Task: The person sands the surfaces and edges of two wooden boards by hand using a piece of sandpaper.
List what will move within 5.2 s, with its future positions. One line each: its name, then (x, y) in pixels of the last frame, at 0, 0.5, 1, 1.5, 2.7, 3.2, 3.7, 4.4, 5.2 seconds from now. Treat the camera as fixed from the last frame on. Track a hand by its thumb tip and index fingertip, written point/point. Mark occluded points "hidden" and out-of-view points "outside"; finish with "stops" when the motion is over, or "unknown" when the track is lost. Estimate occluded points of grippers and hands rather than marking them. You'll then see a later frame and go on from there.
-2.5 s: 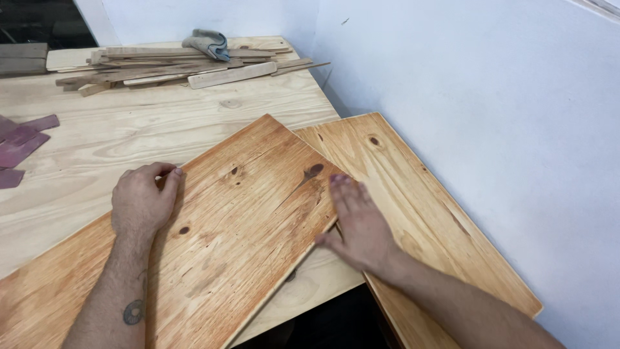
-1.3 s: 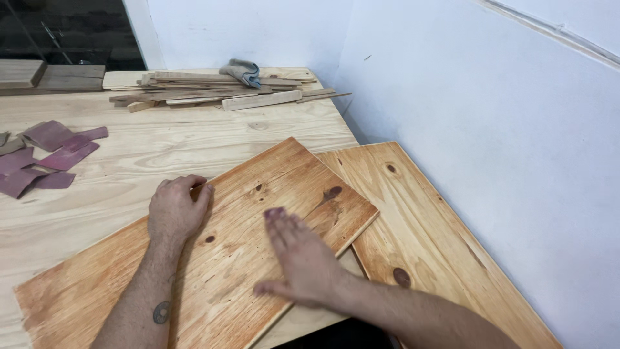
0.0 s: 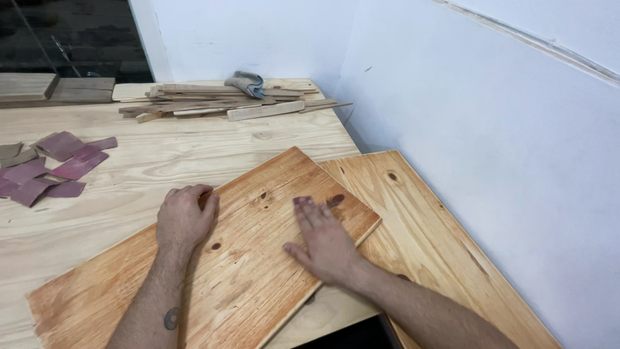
small purple sandpaper piece: (302, 202) (324, 191) (362, 219) (321, 215) (326, 176) (350, 208) (343, 192) (319, 178) (288, 157)
left hand: (214, 198)/(210, 192) (210, 195)/(208, 191) (207, 195)/(208, 192) (212, 197)/(210, 193) (213, 196)/(214, 192) (214, 198)/(212, 192) (216, 200)/(211, 194) (217, 200)/(213, 195) (225, 206)/(220, 197)
right hand: (283, 249)/(297, 212) (304, 225)/(317, 193) (339, 273)/(357, 222) (293, 286)/(313, 224) (296, 208)/(321, 175) (326, 262)/(344, 213) (319, 239)/(337, 197) (287, 217)/(310, 182) (258, 186)/(281, 161)

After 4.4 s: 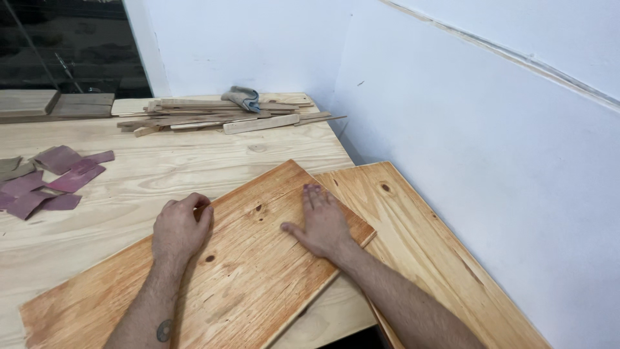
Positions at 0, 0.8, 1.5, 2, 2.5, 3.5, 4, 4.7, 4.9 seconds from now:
small purple sandpaper piece: (312, 188) (282, 168) (331, 236) (305, 276) (286, 221) (258, 178) (179, 262) (211, 252) (208, 281)
left hand: (210, 211)/(207, 206) (219, 217)/(213, 208) (215, 211)/(208, 209) (215, 210)/(206, 209) (211, 209)/(210, 207) (178, 193)/(187, 190) (164, 200)/(167, 188) (179, 195)/(187, 194) (205, 207)/(210, 206)
right hand: (280, 227)/(304, 193) (251, 197)/(275, 172) (318, 296)/(326, 240) outside/(302, 287) (273, 287)/(282, 228) (234, 218)/(253, 182) (177, 339)/(174, 271) (204, 333)/(215, 257) outside/(208, 293)

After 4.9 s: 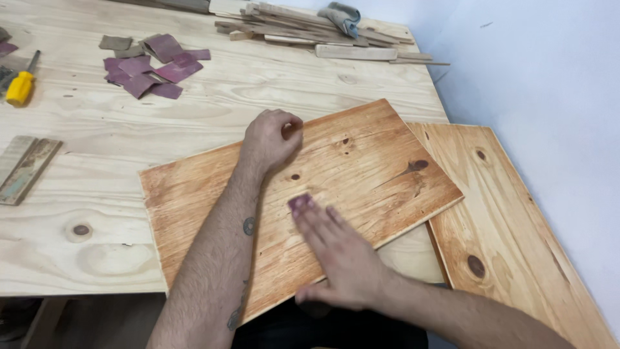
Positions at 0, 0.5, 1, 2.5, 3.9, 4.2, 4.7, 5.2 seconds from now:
small purple sandpaper piece: (300, 203) (355, 224) (387, 212) (391, 220) (284, 189) (338, 125) (410, 181) (442, 188)
left hand: (297, 131)/(300, 131) (298, 135)/(301, 123) (298, 138)/(302, 127) (297, 138)/(300, 128) (259, 105)/(271, 105) (235, 93)/(269, 104) (293, 130)/(291, 126) (291, 142)/(292, 134)
right hand: (294, 297)/(295, 213) (339, 328)/(347, 235) (361, 303)/(379, 220) (374, 304)/(382, 230) (303, 257)/(276, 192) (307, 168)/(332, 123) (386, 235)/(402, 183) (401, 241)/(430, 194)

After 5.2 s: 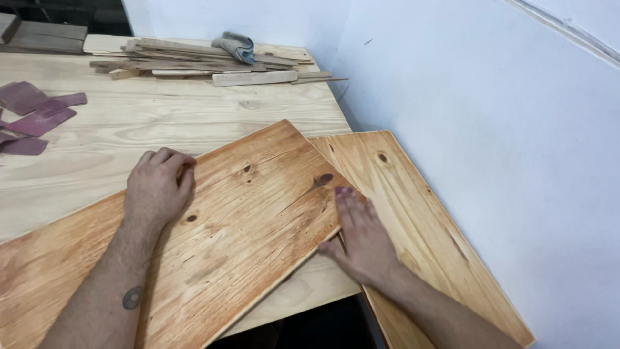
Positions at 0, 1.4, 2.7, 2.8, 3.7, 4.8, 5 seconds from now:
small purple sandpaper piece: (344, 192) (313, 215) (302, 229) (333, 199) (264, 255) (306, 204) (300, 201)
left hand: (191, 173)/(192, 164) (194, 170)/(196, 166) (190, 167)/(195, 162) (191, 170)/(196, 165) (195, 168)/(196, 164) outside/(210, 287) outside/(138, 312)
right hand: (314, 252)/(337, 199) (284, 294)/(305, 225) (297, 304)/(297, 238) (318, 255)/(326, 204) outside/(259, 270) (309, 259)/(304, 211) (307, 243)/(295, 206)

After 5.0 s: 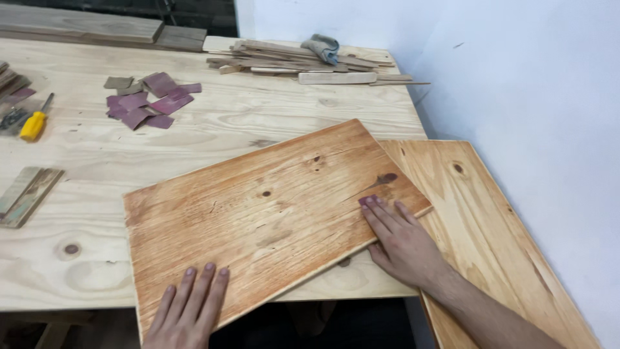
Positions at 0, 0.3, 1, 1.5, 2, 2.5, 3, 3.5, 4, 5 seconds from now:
orange-stained wooden board: (269, 210) (271, 193) (336, 150) (330, 131) (326, 119) (317, 120) (316, 120) stops
small purple sandpaper piece: (368, 202) (383, 175) hidden hidden (444, 36) (308, 94) (338, 53) (337, 64) (348, 49) (454, 64)
left hand: (215, 315)/(223, 269) (189, 298)/(208, 254) (210, 136)/(184, 128) (245, 103)/(201, 87) (309, 68)/(253, 58) (297, 45)/(257, 59) (289, 46)/(255, 59) (286, 49)/(254, 62) (283, 47)/(253, 60) (281, 42)/(254, 62)
right hand: (370, 244)/(363, 206) (391, 195)/(375, 178) (461, 115)/(478, 87) (433, 86)/(461, 52) (375, 102)/(433, 49) (303, 143)/(309, 96) (301, 117)/(332, 56) (296, 125)/(330, 69) (301, 118)/(339, 57) (387, 102)/(447, 66)

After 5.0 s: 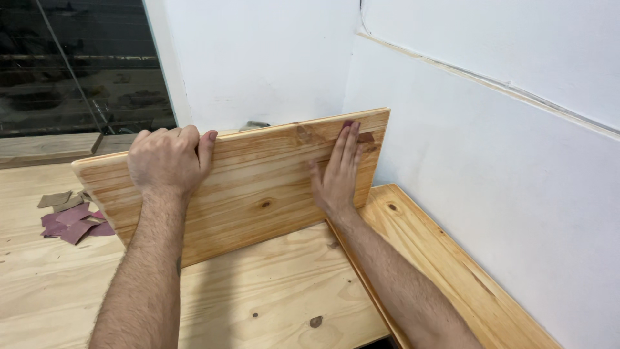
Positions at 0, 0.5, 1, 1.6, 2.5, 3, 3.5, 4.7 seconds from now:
orange-stained wooden board: (252, 191) (253, 191) (255, 190) (253, 189) (251, 185) (250, 184) (262, 190) (269, 258)
small purple sandpaper piece: (349, 125) (365, 125) (374, 142) (285, 183) (186, 219) (299, 148) (364, 133) hidden
left hand: (210, 131)/(189, 150) (211, 128)/(189, 151) (213, 126)/(192, 153) (206, 128)/(189, 153) (215, 127)/(189, 144) (227, 129)/(189, 141) (242, 160)/(191, 172) (289, 302)/(249, 311)
right hand: (308, 161)/(345, 127) (328, 153)/(364, 127) (341, 158)/(374, 144) (278, 234)/(281, 189) (203, 271)/(184, 231) (276, 196)/(295, 153) (329, 172)/(360, 137) (383, 225)/(376, 209)

